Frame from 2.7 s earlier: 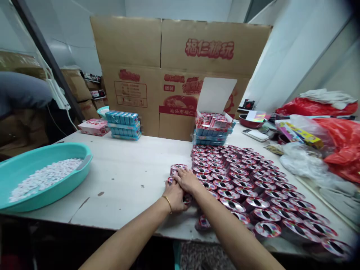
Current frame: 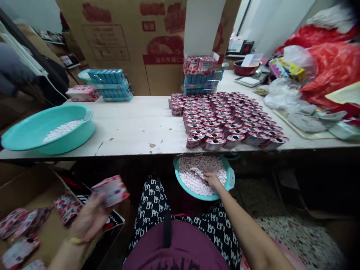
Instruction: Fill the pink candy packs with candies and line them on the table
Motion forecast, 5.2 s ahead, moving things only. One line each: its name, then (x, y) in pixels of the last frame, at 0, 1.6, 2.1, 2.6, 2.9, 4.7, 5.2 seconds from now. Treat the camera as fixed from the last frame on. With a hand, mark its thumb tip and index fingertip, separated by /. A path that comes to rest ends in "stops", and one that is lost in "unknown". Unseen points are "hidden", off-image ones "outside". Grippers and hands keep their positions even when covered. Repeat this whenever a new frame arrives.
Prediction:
metal scoop: (199, 173) (200, 173) (206, 167) (212, 168) (216, 168) (207, 170) (204, 174)
pink candy pack: (111, 191) (180, 164) (187, 167) (188, 169) (177, 160) (174, 126) (174, 126)
left hand: (107, 191)/(111, 183) (183, 169)/(178, 161) (189, 171)/(188, 163) (191, 172)/(190, 165) (177, 163)/(174, 154) (189, 175)/(191, 167) (192, 174)/(193, 168)
right hand: (203, 177)/(202, 180) (203, 176)/(199, 176) (215, 170)/(210, 170) unknown

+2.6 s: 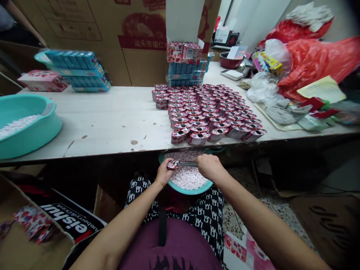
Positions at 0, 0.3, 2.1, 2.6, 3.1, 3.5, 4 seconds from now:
metal scoop: (196, 163) (200, 163) (192, 165) (189, 169) (188, 172) (186, 164) (188, 162)
pink candy pack: (173, 165) (159, 158) (157, 121) stops
pink candy pack: hidden hidden (173, 166) (179, 167) (169, 162) (164, 161) (176, 164)
left hand: (176, 169)/(175, 161) (160, 161)/(156, 151) (174, 171)/(175, 163) (177, 170)/(179, 163) (170, 166)/(168, 159) (166, 164)/(164, 158) (174, 168)/(176, 160)

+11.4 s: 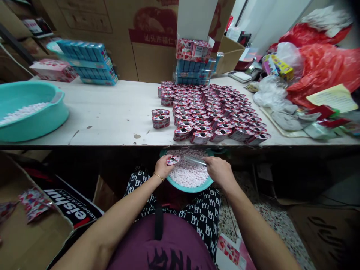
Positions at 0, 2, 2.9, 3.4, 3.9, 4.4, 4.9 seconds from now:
metal scoop: (196, 161) (186, 168) (197, 161) (196, 168) (195, 173) (187, 165) (191, 162)
pink candy pack: (173, 160) (164, 123) stops
pink candy pack: hidden (12, 201) (175, 160) (180, 163) (167, 162) (164, 159) (177, 163)
left hand: (174, 165)/(174, 157) (10, 201)/(22, 188) (173, 155)/(174, 157) (176, 159)/(178, 159) (165, 157)/(163, 157) (161, 157)/(163, 156) (172, 159)/(174, 160)
right hand: (209, 165)/(202, 161) (191, 174)/(188, 173) (205, 167)/(199, 166) unknown

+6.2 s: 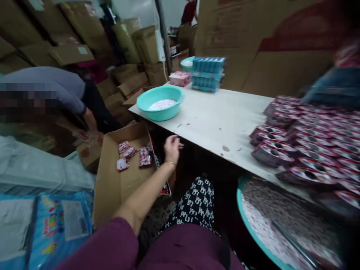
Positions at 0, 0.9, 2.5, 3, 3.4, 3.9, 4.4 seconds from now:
metal scoop: hidden (272, 219) (275, 221) (297, 216) (301, 217) (308, 221) (304, 219)
pink candy pack: (145, 157) (170, 163) (247, 185) (259, 193) (267, 201) (264, 199) (262, 197)
left hand: (178, 139)/(176, 136) (171, 167)/(173, 158) (248, 182)/(248, 185) (269, 196)/(266, 193) (273, 201)/(269, 197) (268, 200)/(268, 200) (266, 197)/(268, 196)

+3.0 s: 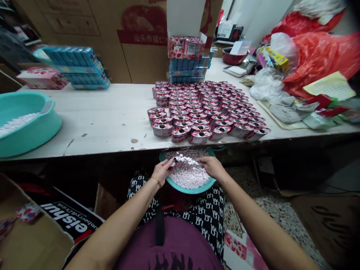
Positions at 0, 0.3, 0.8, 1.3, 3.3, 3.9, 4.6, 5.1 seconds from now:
metal scoop: (190, 160) (190, 161) (190, 161) (188, 162) (194, 178) (189, 165) (192, 165) (202, 173)
pink candy pack: (172, 161) (178, 163) (175, 163) (174, 163) (162, 137) stops
pink candy pack: (29, 212) (29, 212) (29, 212) (29, 212) hidden (162, 170) (178, 164) (166, 166)

